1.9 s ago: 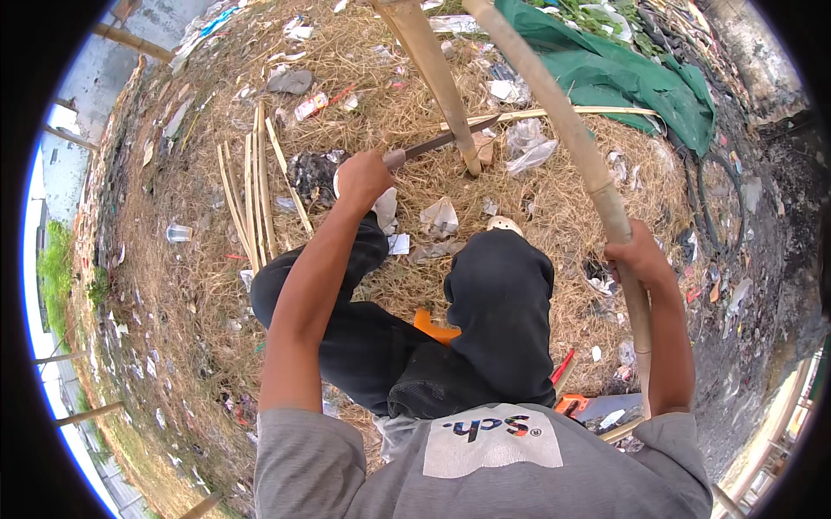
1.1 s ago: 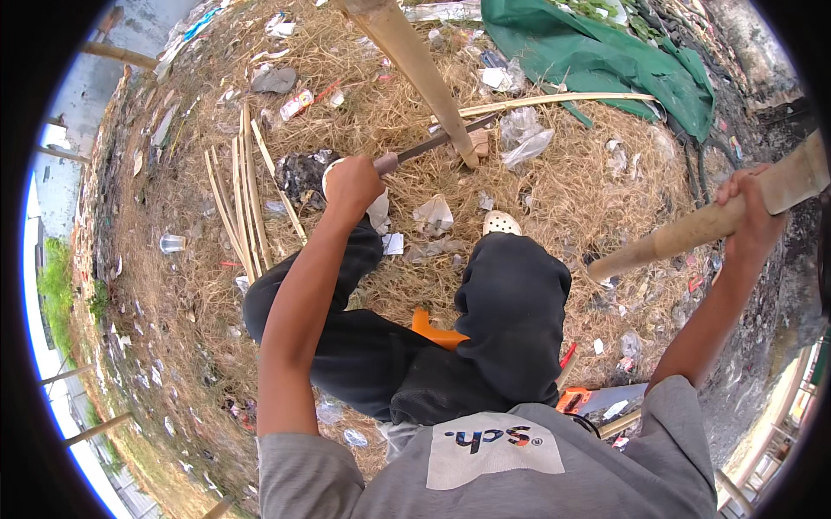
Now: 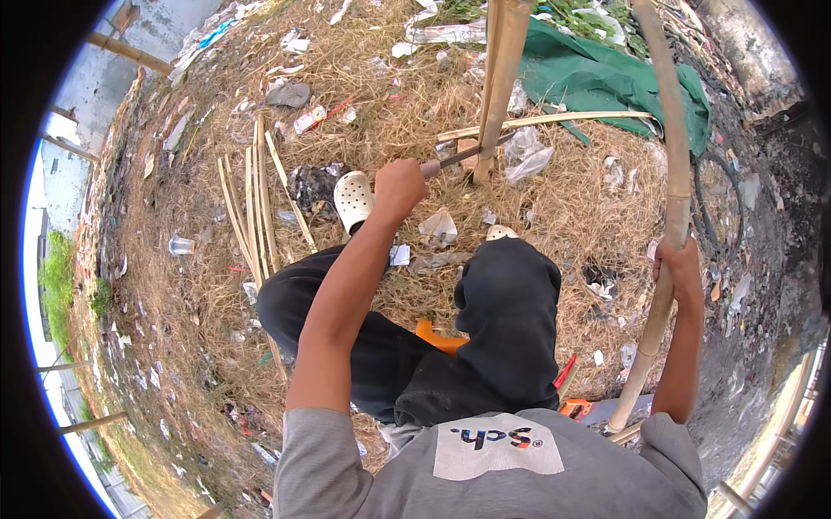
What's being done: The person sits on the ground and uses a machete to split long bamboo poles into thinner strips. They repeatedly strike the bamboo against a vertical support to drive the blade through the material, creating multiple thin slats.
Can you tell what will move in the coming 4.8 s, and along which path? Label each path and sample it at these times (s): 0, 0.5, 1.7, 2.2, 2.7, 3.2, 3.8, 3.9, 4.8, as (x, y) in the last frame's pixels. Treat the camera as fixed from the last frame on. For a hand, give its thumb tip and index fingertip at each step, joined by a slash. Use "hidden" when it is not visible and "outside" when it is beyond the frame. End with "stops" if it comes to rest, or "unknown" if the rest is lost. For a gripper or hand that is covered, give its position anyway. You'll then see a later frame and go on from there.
machete with a wooden handle: (452, 160) (465, 165) (467, 190) (449, 209) (485, 214) (505, 201) (522, 202) (522, 202) (563, 184)
thick round bamboo stick: (678, 195) (680, 199) (601, 316) (621, 297) (644, 273) stops
wide split bamboo length: (501, 71) (541, 74) (520, 32) (484, 87) (492, 84) (492, 84) (490, 93) (490, 89) outside
long split bamboo slat: hidden hidden (547, 36) (500, 89) (505, 86) (505, 86) (495, 97) (495, 92) outside
left hand: (422, 181)/(411, 181) (438, 191)/(432, 189) (450, 227)/(438, 225) (447, 255)/(433, 255) (497, 281)/(478, 264) (469, 118)/(458, 118) (493, 121)/(481, 120) (491, 120)/(480, 119) (510, 73)/(488, 60)
right hand: (660, 246)/(663, 244) (645, 233)/(652, 231) (579, 363)/(592, 360) (587, 304)/(593, 285) (473, 250)/(477, 255) (497, 247)/(500, 248) (507, 251)/(511, 252) (507, 250)/(510, 251) (537, 256)/(541, 248)

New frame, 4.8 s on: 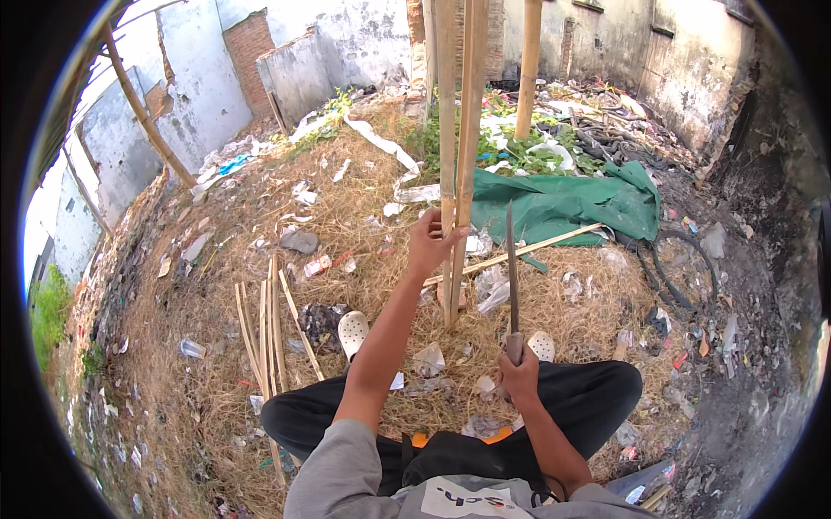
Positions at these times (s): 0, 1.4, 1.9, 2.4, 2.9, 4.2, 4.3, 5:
machete with a wooden handle: (514, 298) (461, 302) (460, 321) (464, 353) (452, 341) (594, 387) (597, 391) (621, 186)
wide split bamboo length: (448, 156) (404, 187) (409, 193) (401, 205) (383, 213) (416, 204) (415, 204) (464, 161)
long split bamboo slat: (469, 156) (427, 183) (440, 186) (433, 204) (422, 216) (596, 318) (646, 408) (646, 408)
left hand: (462, 225)/(449, 218) (415, 69)/(411, 87) (436, 40)/(416, 65) (380, 43)/(393, 37) (332, 40)/(343, 47) outside/(439, 22) outside/(435, 20) (381, 10)/(467, 46)
right hand: (503, 356)/(505, 350) (478, 402)/(484, 389) (463, 380)/(470, 369) (467, 386)/(477, 387) (458, 373)/(464, 370) (584, 438)/(589, 438) (585, 436)/(590, 436) (598, 349)/(593, 336)

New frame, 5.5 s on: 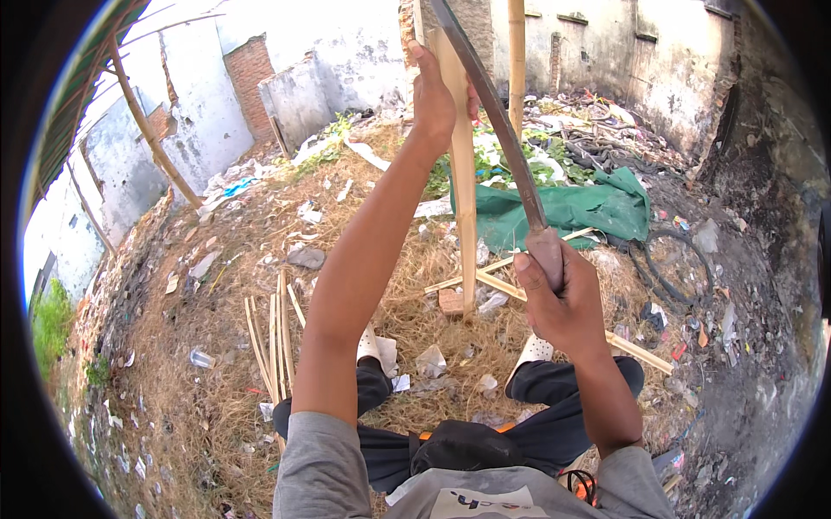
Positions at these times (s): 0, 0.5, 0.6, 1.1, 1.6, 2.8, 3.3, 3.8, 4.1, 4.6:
machete with a wooden handle: (513, 153) (514, 157) (513, 153) (519, 146) (514, 148) (522, 136) (537, 124) (605, 131) (595, 119) (590, 102)
wide split bamboo length: (462, 169) (468, 172) (466, 168) (472, 168) (463, 168) (471, 171) (472, 147) (497, 150) (489, 146) (486, 136)
left hand: (408, 45)/(469, 76) (424, 47)/(478, 85) (424, 46)/(476, 80) (435, 42)/(482, 76) (418, 45)/(470, 83) (425, 40)/(467, 74) unknown
right hand: (518, 262)/(523, 257) (511, 249)/(523, 247) (514, 247)/(525, 250) (519, 239)/(523, 255) (513, 238)/(522, 242) (522, 224)/(537, 237) (555, 226)/(567, 247) (623, 211)/(644, 225) (620, 202)/(641, 230) (632, 178)/(649, 203)

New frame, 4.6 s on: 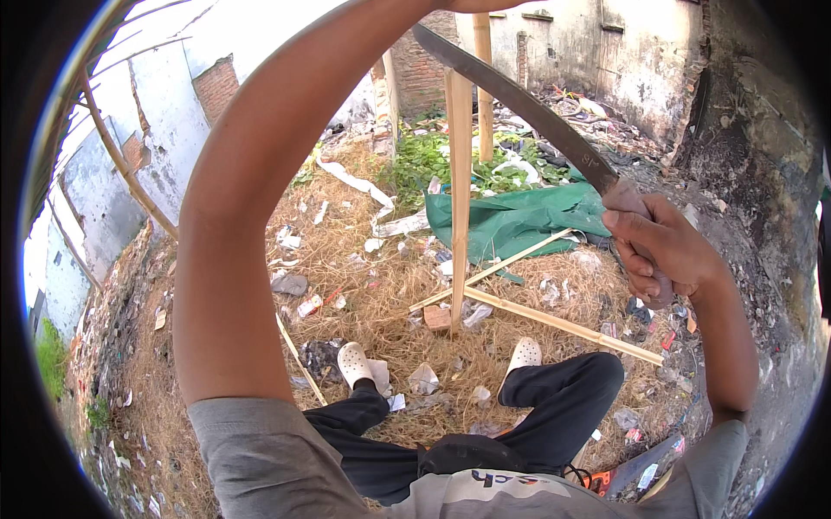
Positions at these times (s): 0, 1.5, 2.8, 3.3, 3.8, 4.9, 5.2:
machete with a wooden handle: (565, 136) (316, 134) (339, 87) (345, 95) (336, 98) (467, 188) (519, 206)
thick round bamboo stick: hidden (589, 439) (712, 338) (688, 248) hidden (572, 472) (572, 472)
wide split bamboo length: (460, 182) (420, 207) (449, 198) (459, 213) (479, 231) (450, 205) (457, 244)
left hand: outside (301, 197)/(298, 206) (288, 148)/(262, 160) (301, 137)/(267, 139) (326, 129)/(292, 118) (485, 240)/(460, 225) (536, 288)/(521, 247)
right hand: (609, 215)/(627, 237) (613, 346)/(626, 342) (679, 455)/(707, 421) (737, 311)/(748, 261) unknown

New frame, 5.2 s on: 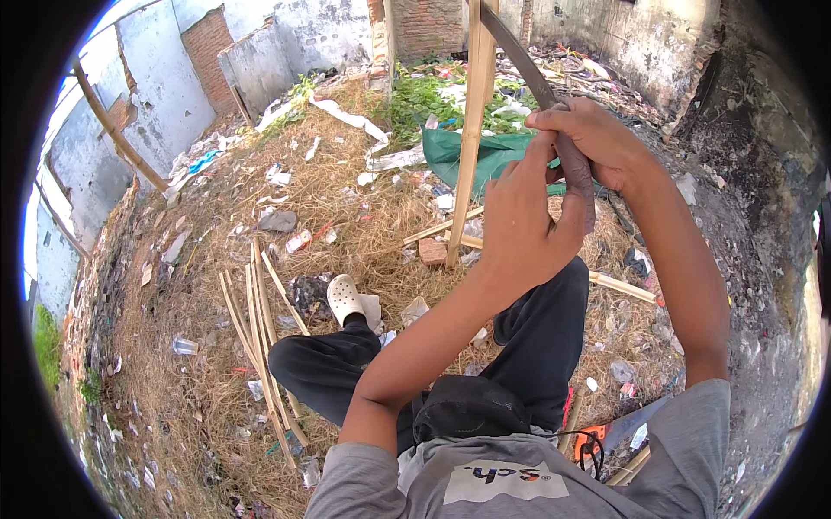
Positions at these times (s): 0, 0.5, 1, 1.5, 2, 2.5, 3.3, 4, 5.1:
machete with a wooden handle: (543, 93) (584, 94) (625, 79) (622, 78) (633, 110) (642, 144) (418, 163) (383, 131) (397, 119)
thick round bamboo stick: (570, 426) (570, 426) (570, 426) (570, 426) (570, 426) (570, 426) (570, 426) (569, 420) (724, 170)
wide split bamboo length: (473, 130) (467, 145) (478, 138) (467, 130) (452, 143) (456, 162) (445, 148) (448, 143) (457, 146)
left hand: (564, 176)/(548, 130) outside (457, 16)/(455, 9) (425, 20)/(423, 17) (408, 60)/(412, 58) (397, 80)/(404, 76) (425, 219)/(406, 201) (343, 188)/(323, 201) (337, 163)/(326, 167)
right hand: (535, 120)/(536, 134) (597, 141)/(602, 132) (644, 116)/(642, 103) (628, 107)/(635, 113) (583, 101)/(584, 94) (588, 133)/(589, 128) (411, 196)/(420, 197) (533, 433)/(554, 428) (718, 208)/(716, 210)

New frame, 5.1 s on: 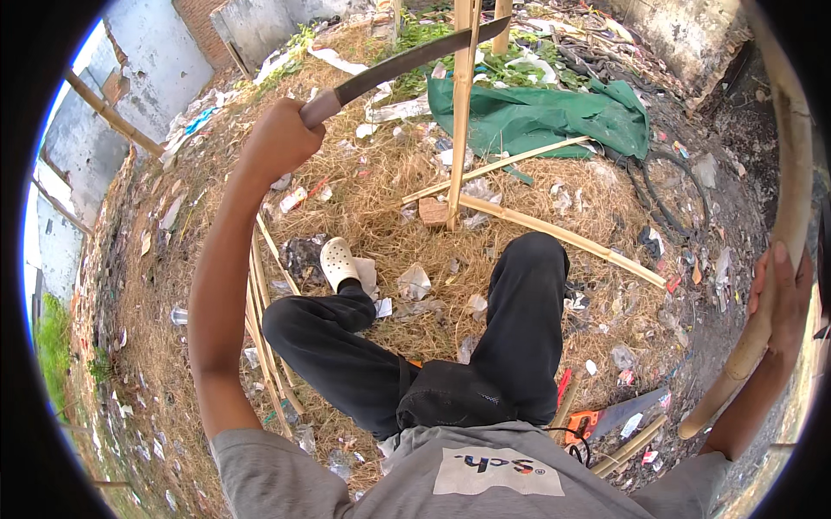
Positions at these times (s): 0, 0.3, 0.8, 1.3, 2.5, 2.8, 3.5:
machete with a wooden handle: (387, 70) (383, 78) (385, 87) (391, 87) (407, 144) (475, 163) (490, 174)
thick round bamboo stick: (792, 214) (617, 187) (716, 181) (762, 251) (596, 290) (575, 341) (558, 416)
wide split bamboo length: (461, 104) (459, 106) (454, 118) (460, 115) (439, 111) (456, 109) (469, 90)
left hand: (312, 127)/(301, 131) (312, 124)/(303, 130) (320, 138)/(313, 136) (325, 138)/(319, 138) (384, 202)/(367, 201) (497, 213)/(485, 222) (479, 222)/(480, 219)
right hand: (766, 240)/(760, 236) (640, 257)/(643, 252) (686, 201)/(689, 208) (811, 167)/(797, 172) (582, 360)/(597, 357) (551, 410)/(562, 411) (490, 245)/(489, 239)

